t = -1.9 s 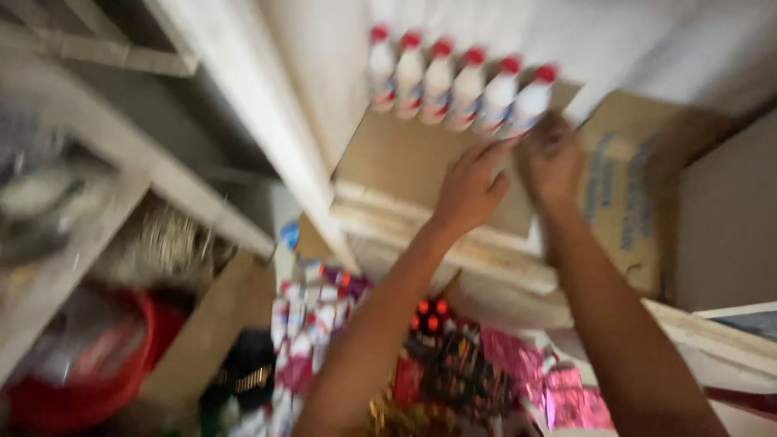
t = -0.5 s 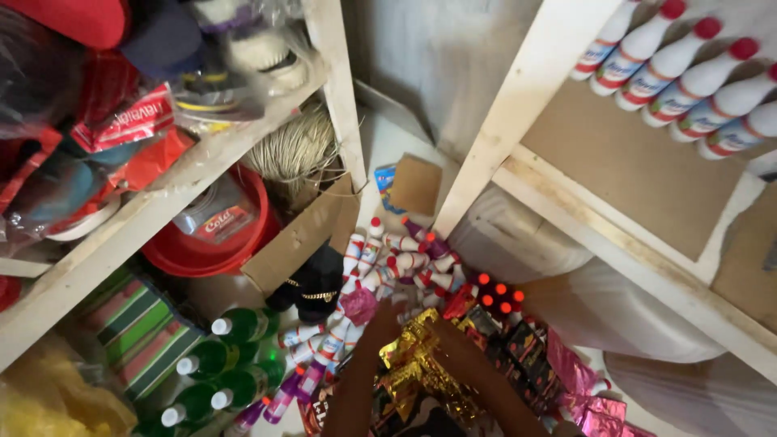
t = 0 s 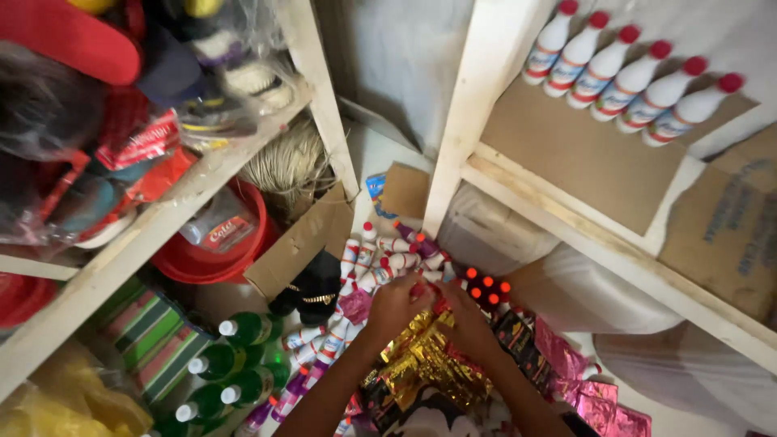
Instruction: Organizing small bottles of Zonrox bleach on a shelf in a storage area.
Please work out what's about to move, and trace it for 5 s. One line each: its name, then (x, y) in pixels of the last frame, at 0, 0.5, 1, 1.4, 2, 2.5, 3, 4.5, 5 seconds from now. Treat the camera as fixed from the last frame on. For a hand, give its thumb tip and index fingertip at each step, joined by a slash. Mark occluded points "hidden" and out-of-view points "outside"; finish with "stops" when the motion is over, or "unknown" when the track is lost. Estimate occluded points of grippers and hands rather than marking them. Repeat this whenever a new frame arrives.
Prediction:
small white Zonrox bottle with red cap: (419, 293) (582, 260) (744, 162) (737, 127) (739, 122) (736, 123) (732, 122) (733, 125) (743, 114)
left hand: (428, 296)/(420, 289) (608, 255)/(612, 236) (636, 210)/(647, 176) (641, 213)/(647, 186) (647, 223)/(648, 186) (645, 214)/(640, 175) (644, 220)/(630, 182) (642, 216)/(634, 184) (614, 240)/(628, 205)
right hand: (439, 329)/(438, 285) (535, 285)/(564, 252) (692, 186)/(738, 166) (689, 154)/(741, 130) (693, 154)/(745, 127) (685, 154)/(735, 133) (688, 154)/(730, 132) (704, 175)/(720, 140) (630, 210)/(646, 188)

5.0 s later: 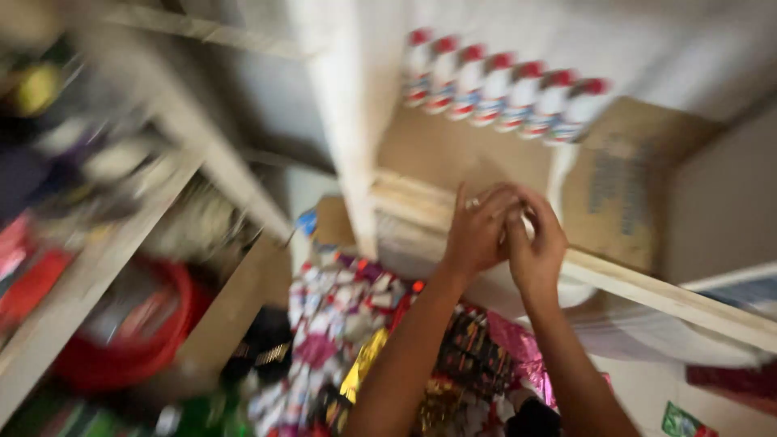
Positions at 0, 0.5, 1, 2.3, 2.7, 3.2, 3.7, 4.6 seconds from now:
small white Zonrox bottle with red cap: hidden hidden hidden (422, 126) (416, 87) (409, 72) stops
left hand: (512, 239)/(515, 203) (334, 376)/(327, 355) (315, 336)/(306, 315) (428, 157)/(407, 128) (417, 144)/(408, 109) (417, 139)/(406, 101) (421, 136)/(408, 100) (409, 132)/(403, 92)
right hand: (510, 212)/(517, 188) (391, 376)/(379, 351) (378, 375)/(356, 349) (421, 161)/(434, 127) (418, 130)/(426, 94) (417, 123)/(417, 102) (421, 123)/(424, 82) (432, 117)/(430, 91)

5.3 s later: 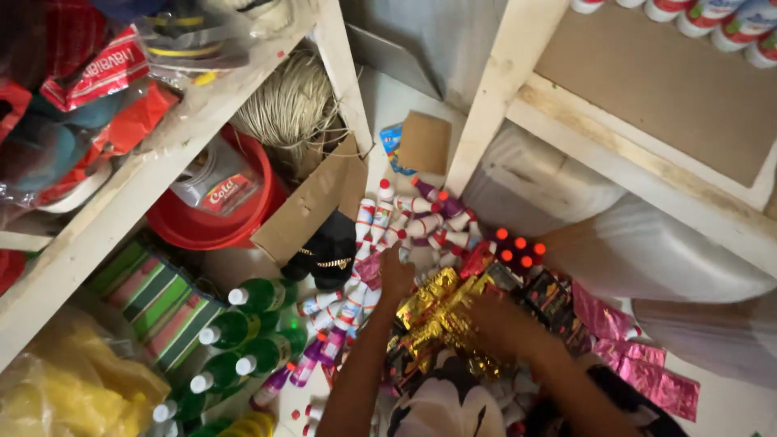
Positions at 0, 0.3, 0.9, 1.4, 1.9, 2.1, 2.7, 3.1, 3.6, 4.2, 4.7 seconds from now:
small white Zonrox bottle with red cap: hidden hidden (485, 247) (602, 151) (627, 30) (628, 9) outside outside outside outside outside
left hand: (408, 265)/(400, 242) (412, 255)/(399, 226) (503, 234)/(495, 226) (611, 206)/(647, 135) (612, 76)/(626, 16) (606, 72)/(615, 15) (624, 79)/(629, 27) (618, 80)/(619, 18) (616, 82)/(620, 17) (624, 98)/(664, 34) (458, 267)/(465, 242)
right hand: (468, 338)/(457, 312) (463, 328)/(446, 301) (479, 282)/(489, 240) (594, 197)/(633, 141) (631, 66)/outside (627, 47)/outside (631, 43)/(665, 18) (635, 47)/(656, 19) (642, 47)/(662, 16) (653, 97)/(660, 73) (522, 287)/(521, 253)

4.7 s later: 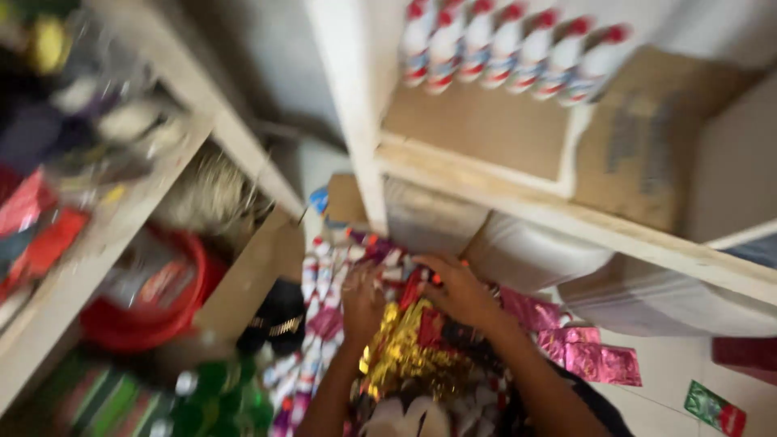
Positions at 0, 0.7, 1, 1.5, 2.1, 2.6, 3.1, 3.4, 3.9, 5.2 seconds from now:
small white Zonrox bottle with red cap: hidden hidden (385, 277) (411, 254) (475, 148) (479, 61) (479, 50) (478, 50) (479, 48) hidden
left hand: (380, 287)/(384, 265) (381, 290)/(377, 267) (387, 288)/(387, 275) (425, 227)/(406, 223) (473, 180)/(459, 127) (466, 120)/(460, 79) (473, 129)/(466, 89) (474, 132)/(463, 90) (475, 132)/(465, 91) (357, 342)/(351, 338)
right hand: (424, 288)/(415, 260) (404, 343)/(391, 329) (413, 319)/(399, 301) (409, 286)/(419, 251) (471, 186)/(491, 147) (467, 101)/(487, 75) (471, 90)/(492, 68) (474, 93)/(488, 77) (474, 93)/(490, 76) (395, 371)/(383, 358)

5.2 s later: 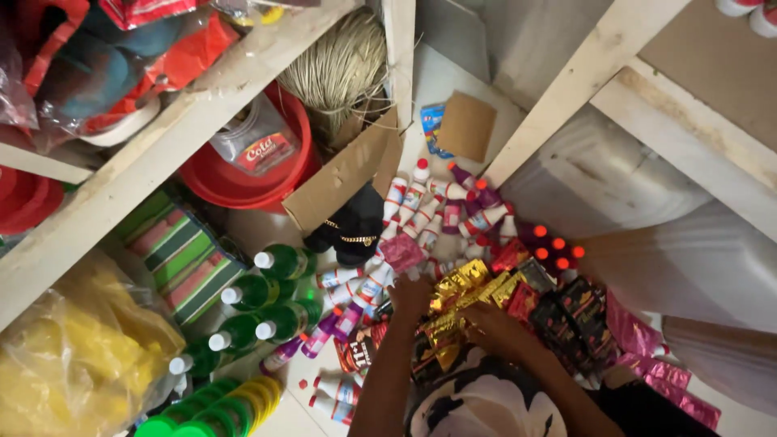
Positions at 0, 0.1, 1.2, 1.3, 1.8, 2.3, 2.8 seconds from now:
left hand: (433, 289)/(426, 282) (434, 279)/(426, 274) (748, 244)/(748, 188) outside outside outside outside
right hand: (468, 333)/(458, 315) (472, 330)/(462, 313) (762, 233)/outside outside outside outside outside

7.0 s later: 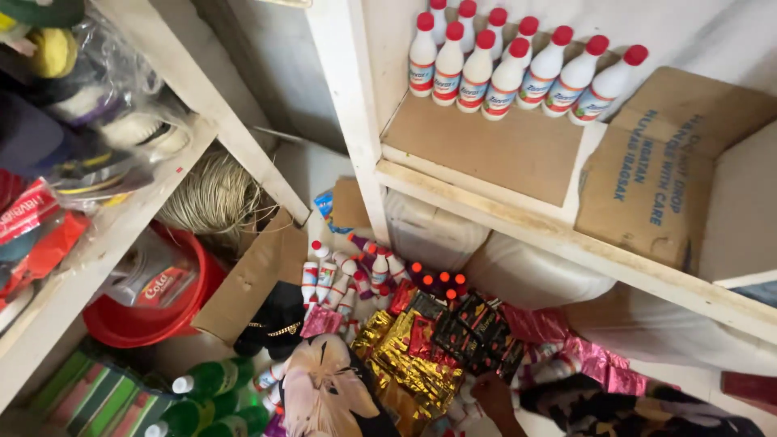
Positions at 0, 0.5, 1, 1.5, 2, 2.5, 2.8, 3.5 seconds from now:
small white Zonrox bottle with red cap: hidden (459, 305) (528, 184) (537, 84) (532, 83) (533, 76) (529, 73) (528, 69)
right hand: (474, 388)/(477, 383) (486, 307)/(482, 290) (547, 170)/(554, 133) (522, 124)/(529, 97) (518, 106)/(538, 79) (514, 112)/(540, 92) (525, 106)/(542, 87) (519, 104)/(536, 92)

